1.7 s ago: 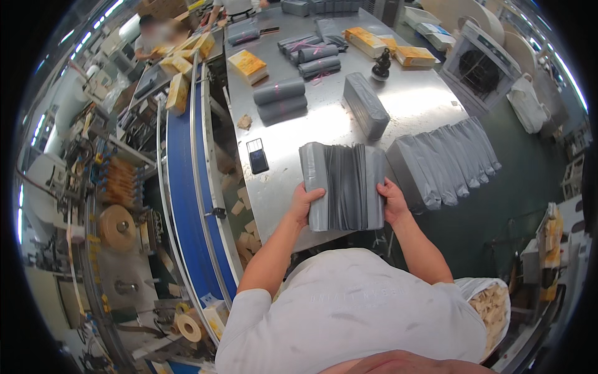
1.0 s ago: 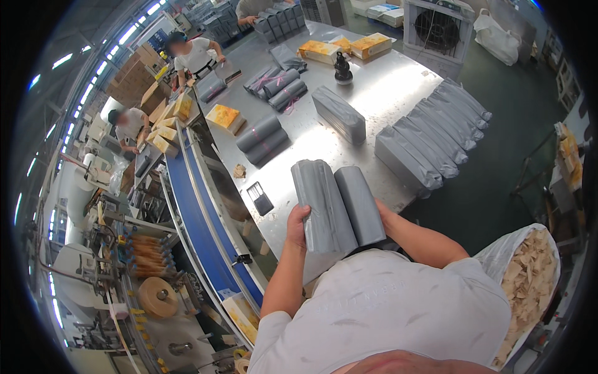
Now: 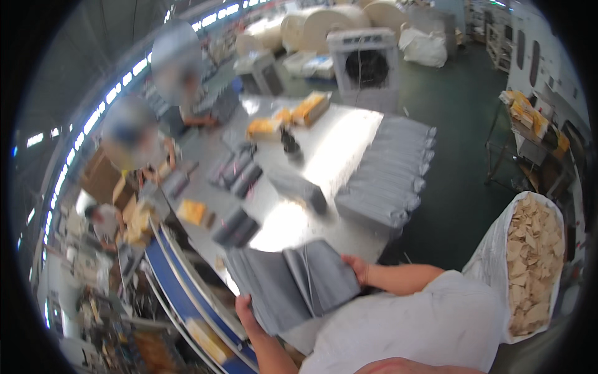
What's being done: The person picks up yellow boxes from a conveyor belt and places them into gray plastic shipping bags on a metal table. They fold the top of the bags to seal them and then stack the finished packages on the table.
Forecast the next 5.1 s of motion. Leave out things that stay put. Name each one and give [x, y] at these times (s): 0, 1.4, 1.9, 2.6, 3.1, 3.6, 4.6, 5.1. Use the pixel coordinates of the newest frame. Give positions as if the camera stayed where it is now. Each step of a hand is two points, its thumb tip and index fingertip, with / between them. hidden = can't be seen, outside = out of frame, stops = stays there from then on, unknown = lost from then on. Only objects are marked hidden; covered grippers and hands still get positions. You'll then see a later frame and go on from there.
stack of gray plastic mailer bags: [292, 283] [287, 294] [295, 279] [293, 262] [302, 252] [286, 261] [278, 259] [278, 259]
pink tie ribbon: hidden hidden hidden hidden [254, 187] [254, 187] [254, 187] [261, 198]
left hand: [245, 295]/[255, 280] [240, 313]/[244, 298] [264, 321]/[267, 305] [302, 289]/[291, 280] [318, 291]/[310, 286] [308, 289]/[292, 294] [277, 284]/[262, 282] [289, 296]/[276, 291]
right hand: [340, 256]/[326, 268] [332, 264]/[322, 269] [313, 249]/[309, 240] [272, 236]/[264, 232] [279, 220]/[275, 217] [260, 236]/[256, 236] [252, 201]/[250, 195] [251, 187]/[245, 184]

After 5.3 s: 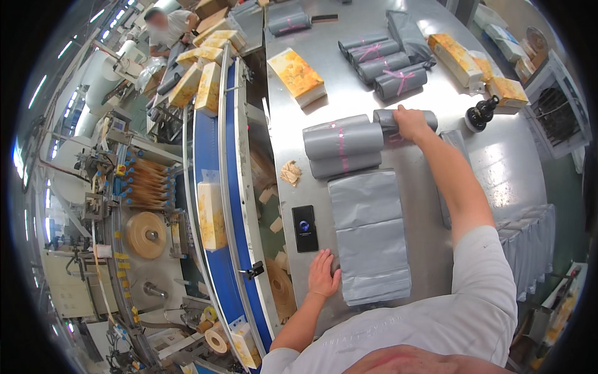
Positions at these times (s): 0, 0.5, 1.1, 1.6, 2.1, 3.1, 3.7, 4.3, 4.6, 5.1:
bundle of gray plastic mailer bags: [405, 124] [412, 244] [393, 334] [398, 336] [348, 298] [386, 312] [391, 317] [396, 317] [395, 319] [392, 326]
pink tie ribbon: [399, 137] [423, 241] [407, 331] [405, 339] [452, 334] hidden hidden hidden hidden hidden
left hand: [339, 270]/[332, 256] [339, 256]/[336, 240] [401, 338]/[400, 312] [402, 338]/[402, 314] [327, 294]/[348, 271] [366, 297]/[383, 291] [394, 326]/[390, 298] [387, 325]/[386, 298] [386, 329]/[384, 301] [382, 330]/[382, 301]
right hand: [402, 126]/[399, 117] [442, 238]/[436, 216] [409, 334]/[409, 334] [413, 348]/[417, 345] [458, 354]/[462, 348] [396, 317]/[399, 305] [396, 321]/[408, 304] [412, 322]/[425, 298] [399, 322]/[424, 294] [421, 315]/[404, 298]

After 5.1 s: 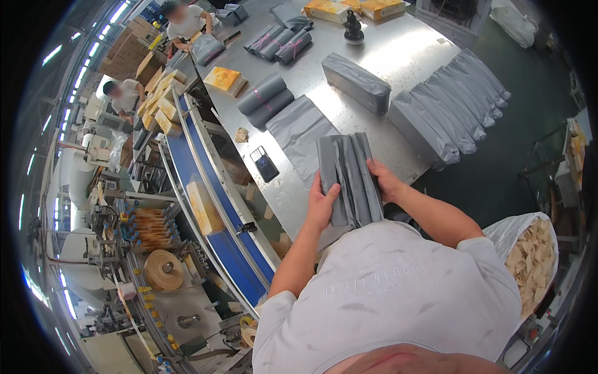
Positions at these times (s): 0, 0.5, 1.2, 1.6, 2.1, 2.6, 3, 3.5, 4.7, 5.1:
bundle of gray plastic mailer bags: [349, 180] [359, 180] [302, 172] [319, 175] [332, 175] [330, 174] [322, 169] [375, 116] [310, 144] [312, 146]
left hand: [339, 184]/[328, 166] [345, 188]/[332, 161] [288, 181]/[291, 161] [296, 179]/[299, 158] [317, 176]/[309, 152] [316, 172]/[307, 147] [313, 166]/[307, 145] [360, 188]/[360, 174] [328, 188]/[322, 187] [324, 189]/[309, 192]
right hand: [367, 158]/[352, 161] [359, 165]/[341, 170] [351, 153]/[348, 117] [338, 148]/[319, 150] [352, 168]/[335, 172] [351, 167]/[344, 165] [344, 141]/[336, 134] [370, 72]/[358, 57] [287, 116]/[273, 107] [290, 133]/[277, 117]

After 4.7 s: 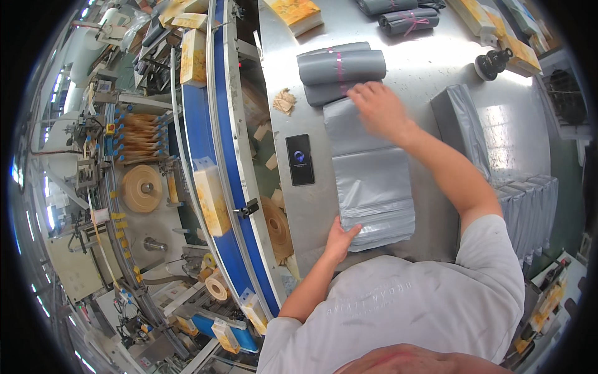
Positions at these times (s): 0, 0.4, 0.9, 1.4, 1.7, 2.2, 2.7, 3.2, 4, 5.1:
yellow floral box: hidden [252, 365] [252, 365] [252, 365] [252, 365] [229, 308] [209, 301] [391, 293] [374, 275] [371, 236]
left hand: [359, 225]/[351, 213] [354, 220]/[336, 210] [372, 215]/[366, 192] [363, 217]/[352, 192] [283, 262]/[266, 256] [250, 287]/[238, 284] [210, 250]/[192, 249] [359, 228]/[349, 211] [346, 229]/[340, 202] [347, 202]/[345, 192]
right hand: [361, 116]/[351, 94] [353, 138]/[347, 108] [376, 217]/[379, 189] [377, 217]/[379, 190] [393, 235]/[393, 218] [364, 262]/[357, 254] [371, 264]/[373, 252] [377, 244]/[388, 220] [396, 217]/[393, 211] [397, 213]/[398, 211]

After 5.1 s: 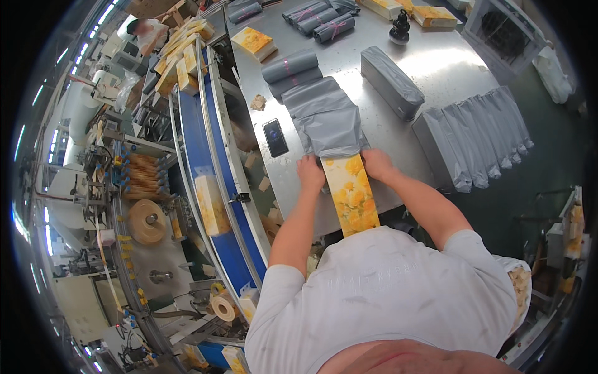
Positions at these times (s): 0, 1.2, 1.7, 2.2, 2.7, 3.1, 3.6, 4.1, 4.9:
gray plastic mailer bag: [332, 129] [337, 155] [337, 153] [340, 149] [344, 139] [383, 152] [430, 157] [446, 151] [446, 151]
yellow floral box: hidden hidden hidden hidden hidden hidden hidden [241, 286] [206, 207]
left hand: [319, 162]/[315, 156] [336, 218]/[338, 216] [327, 213]/[335, 206] [326, 208]/[328, 205] [331, 174]/[326, 170] [364, 211]/[362, 188] [346, 214]/[347, 208] [263, 245]/[257, 242] [219, 220]/[201, 218]
right hand: [363, 160]/[365, 160] [338, 220]/[339, 217] [423, 230]/[419, 218] [380, 193]/[376, 193] [365, 163]/[371, 156] [402, 181]/[412, 165] [399, 177]/[406, 163] [429, 159]/[436, 151] [386, 187]/[386, 177]

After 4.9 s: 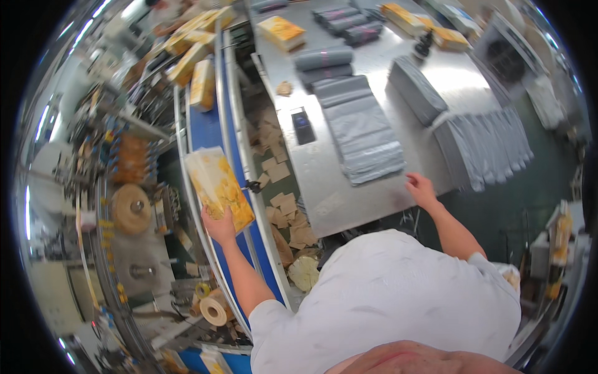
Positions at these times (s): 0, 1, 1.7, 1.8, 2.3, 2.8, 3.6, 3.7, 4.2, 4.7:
yellow floral box: [220, 190] [381, 186] [373, 178] [373, 178] [373, 178] hidden hidden hidden hidden hidden
gray plastic mailer bag: hidden [358, 120] [353, 125] [357, 122] [369, 170] [373, 144] [372, 145] [373, 145] [368, 138] [369, 132]
left hand: [230, 209]/[208, 205] [360, 156]/[353, 140] [347, 171]/[341, 158] [336, 156]/[329, 150] [352, 214]/[347, 212] [354, 203]/[352, 204] [351, 210]/[355, 197] [351, 204]/[363, 193] [356, 193]/[355, 191] [362, 166]/[357, 161]
right hand: [408, 185]/[408, 175] [383, 150]/[374, 138] [379, 152]/[378, 146] [381, 151]/[379, 150] [395, 212]/[392, 210] [381, 206]/[380, 203] [441, 254]/[442, 250] [441, 247]/[439, 243] [403, 183]/[401, 180] [387, 157]/[396, 148]

